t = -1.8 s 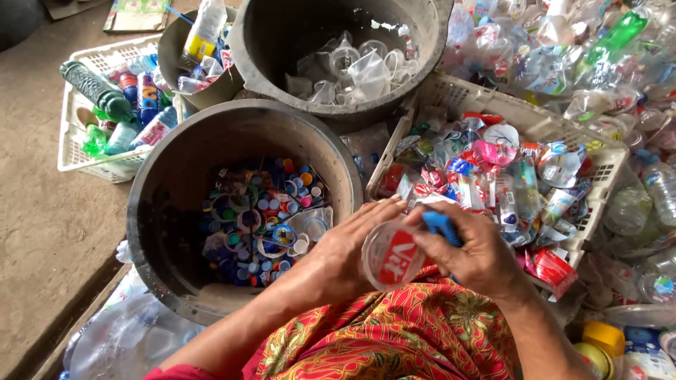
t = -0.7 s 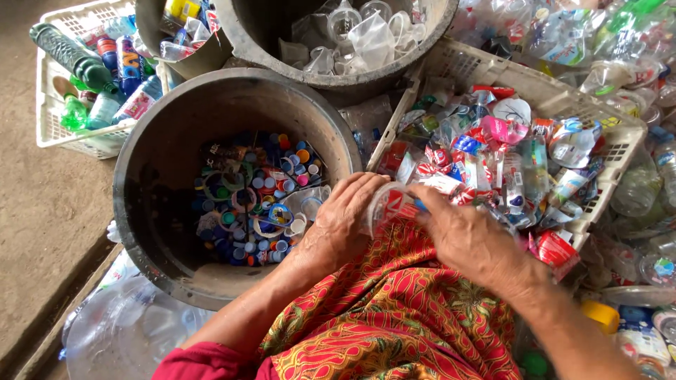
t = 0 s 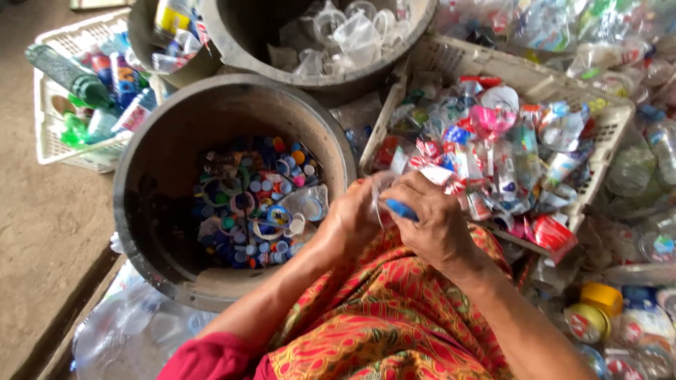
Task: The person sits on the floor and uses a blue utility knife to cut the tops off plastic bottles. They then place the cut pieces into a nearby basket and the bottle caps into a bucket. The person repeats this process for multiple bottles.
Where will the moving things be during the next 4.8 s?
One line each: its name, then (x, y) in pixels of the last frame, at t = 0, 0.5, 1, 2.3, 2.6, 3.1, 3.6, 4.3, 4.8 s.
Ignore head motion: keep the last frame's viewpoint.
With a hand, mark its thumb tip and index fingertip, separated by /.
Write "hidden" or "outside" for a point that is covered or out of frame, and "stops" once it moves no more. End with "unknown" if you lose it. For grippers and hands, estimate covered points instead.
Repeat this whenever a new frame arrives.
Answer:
blue utility knife: (400, 209) (455, 216) (518, 195) (410, 102) (530, 254) (569, 320) (548, 306) outside (520, 270)
clear plastic cup with red label: (384, 197) (419, 189) (456, 183) (324, 0) hidden hidden hidden hidden hidden
left hand: (383, 219)/(392, 169) (419, 219)/(421, 171) (454, 203)/(453, 203) (343, 87)/(329, 78) (372, 130)/(373, 119) (384, 176)/(386, 169) (399, 202)/(406, 190) (384, 201)/(394, 185) (374, 197)/(376, 186)
right hand: (384, 204)/(384, 197) (411, 223)/(420, 199) (479, 185)/(482, 186) (393, 78)/(391, 73) (528, 227)/(507, 236) (555, 300)/(555, 301) (529, 297)/(537, 315) outside (515, 272)/(522, 279)

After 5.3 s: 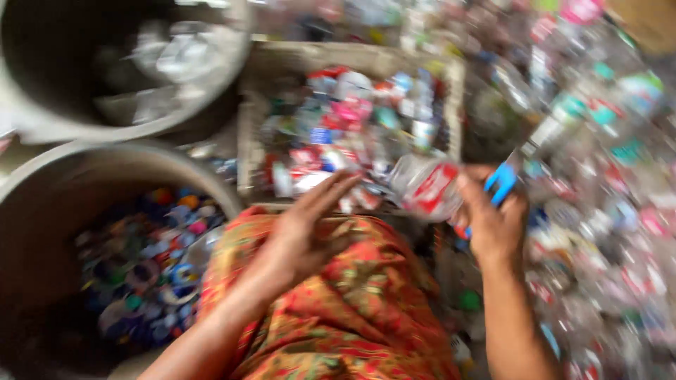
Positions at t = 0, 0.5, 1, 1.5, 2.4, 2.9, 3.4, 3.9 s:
blue utility knife: (499, 185) (259, 256) (150, 233) (205, 242) (192, 250) (196, 256) (245, 227) (303, 208)
clear plastic cup with red label: (426, 187) (141, 232) (97, 241) (139, 225) (187, 244) (195, 240) (209, 232) (265, 210)
left hand: (353, 239)/(353, 181) (129, 229)/(138, 201) (107, 245)/(100, 230) (125, 223)/(133, 214) (185, 242)/(158, 213) (180, 261)/(176, 229) (213, 272)/(173, 215) (256, 247)/(255, 213)
right hand: (465, 182)/(465, 179) (238, 223)/(232, 213) (174, 237)/(126, 213) (206, 252)/(194, 231) (170, 256)/(161, 233) (164, 279)/(149, 274) (221, 255)/(216, 244) (287, 229)/(268, 220)

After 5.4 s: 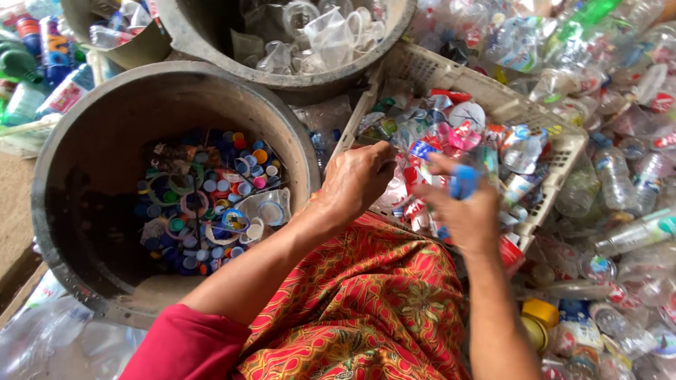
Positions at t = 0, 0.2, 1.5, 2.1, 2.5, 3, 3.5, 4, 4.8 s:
blue utility knife: (462, 185) (436, 175) (464, 197) (425, 180) (439, 194) (391, 224) (335, 227) (330, 212) (370, 186)
clear plastic cup with red label: (389, 169) (408, 170) (360, 137) (383, 185) (338, 186) (305, 189) (295, 196) (298, 197) (297, 205)
left hand: (393, 168)/(391, 163) (409, 170)/(407, 165) (352, 118)/(351, 123) (371, 211)/(385, 175) (341, 217)/(339, 212) (310, 214)/(306, 216) (296, 217)/(291, 221) (297, 222)/(294, 226) (303, 237)/(299, 237)
right hand: (417, 189)/(432, 160) (407, 167)/(414, 156) (419, 188)/(432, 174) (394, 176)/(400, 171) (431, 180)/(429, 176) (391, 236)/(384, 202) (343, 240)/(329, 205) (341, 222)/(330, 188) (383, 204)/(369, 176)

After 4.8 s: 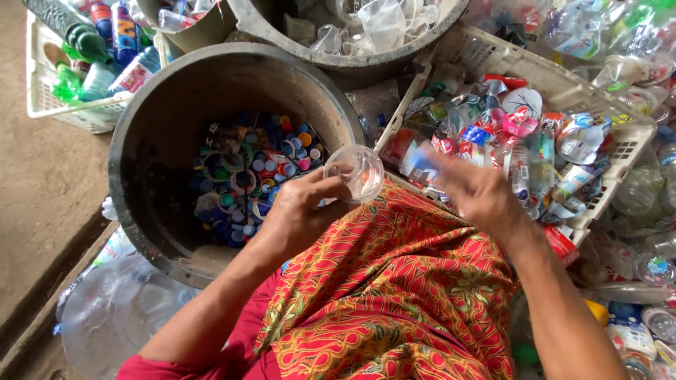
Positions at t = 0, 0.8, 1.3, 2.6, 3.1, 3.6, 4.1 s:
blue utility knife: (423, 160) (414, 70) (479, 127) (619, 299) (551, 235) outside (423, 164)
clear plastic cup with red label: (354, 174) (373, 79) hidden hidden hidden hidden hidden
clear plastic cup with red label: hidden hidden hidden hidden hidden (624, 217) (365, 194)
left hand: (358, 205)/(355, 205) (363, 91)/(367, 59) (377, 90)/(378, 77) (371, 158)/(373, 156) (345, 149)/(343, 146) (451, 209)/(476, 170) (363, 227)/(365, 158)
right hand: (437, 178)/(422, 151) (393, 84)/(396, 72) (463, 115)/(454, 128) (609, 308)/(609, 312) (566, 243)/(569, 244) (644, 236)/(664, 226) (377, 185)/(398, 173)

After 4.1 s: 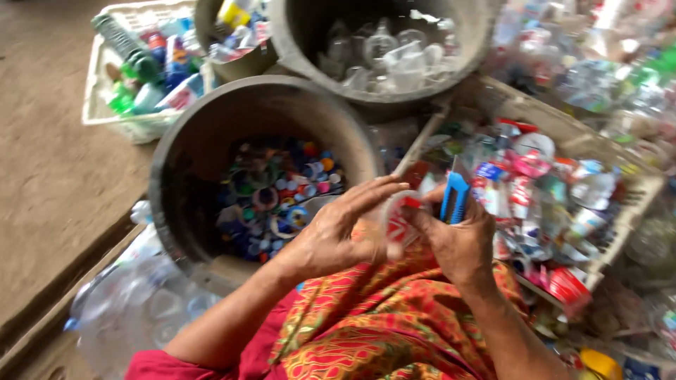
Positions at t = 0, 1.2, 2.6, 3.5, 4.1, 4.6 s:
blue utility knife: (454, 198) hidden (394, 196) (418, 246) (447, 261) (467, 233)
clear plastic cup with red label: (398, 220) (309, 179) (371, 203) (404, 224) (415, 242) (418, 210)
left hand: (399, 250)/(404, 187) (307, 177)/(305, 165) (369, 230)/(368, 169) (401, 266)/(414, 201) (404, 274)/(429, 221) (411, 241)/(419, 232)
right hand: (408, 213)/(429, 204) (344, 207)/(325, 161) (366, 195)/(373, 183) (398, 239)/(393, 232) (417, 258)/(422, 250) (426, 237)/(436, 217)

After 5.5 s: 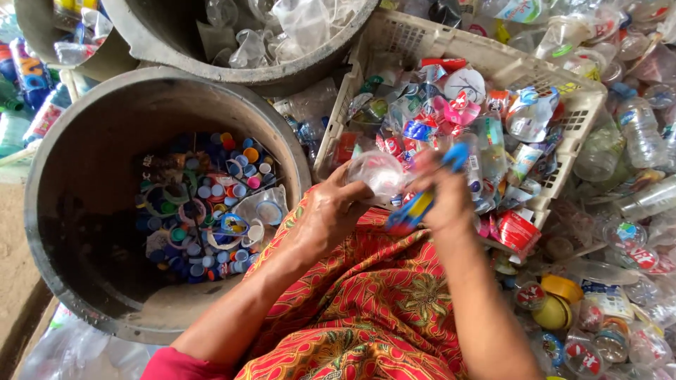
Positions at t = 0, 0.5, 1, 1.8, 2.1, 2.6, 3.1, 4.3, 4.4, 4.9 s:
blue utility knife: (428, 190) (448, 134) (309, 54) (603, 363) (552, 247) (612, 221) (591, 261) (222, 203) (224, 203) (271, 263)
clear plastic cup with red label: (377, 177) (331, 166) (256, 29) hidden hidden hidden hidden hidden hidden hidden
clear plastic cup with blue-green label: (628, 233) (628, 233) (628, 233) (628, 233) (628, 233) (612, 211) (577, 219) (120, 257) (118, 257) (110, 233)
left hand: (372, 198)/(375, 200) (337, 195)/(340, 180) (249, 105)/(214, 61) (470, 263)/(478, 257) (479, 261)/(490, 253) (394, 223)/(400, 214) (465, 252)/(491, 209) (221, 237)/(195, 199) (218, 237)/(197, 200) (206, 217)/(160, 190)
right hand: (431, 169)/(440, 158) (424, 135)/(435, 136) (286, 43)/(297, 17) (600, 331)/(598, 325) (542, 252)/(558, 235) (601, 224)/(617, 210) (585, 237)/(588, 231) (254, 207)/(206, 185) (256, 205)/(211, 188) (271, 277)/(261, 263)

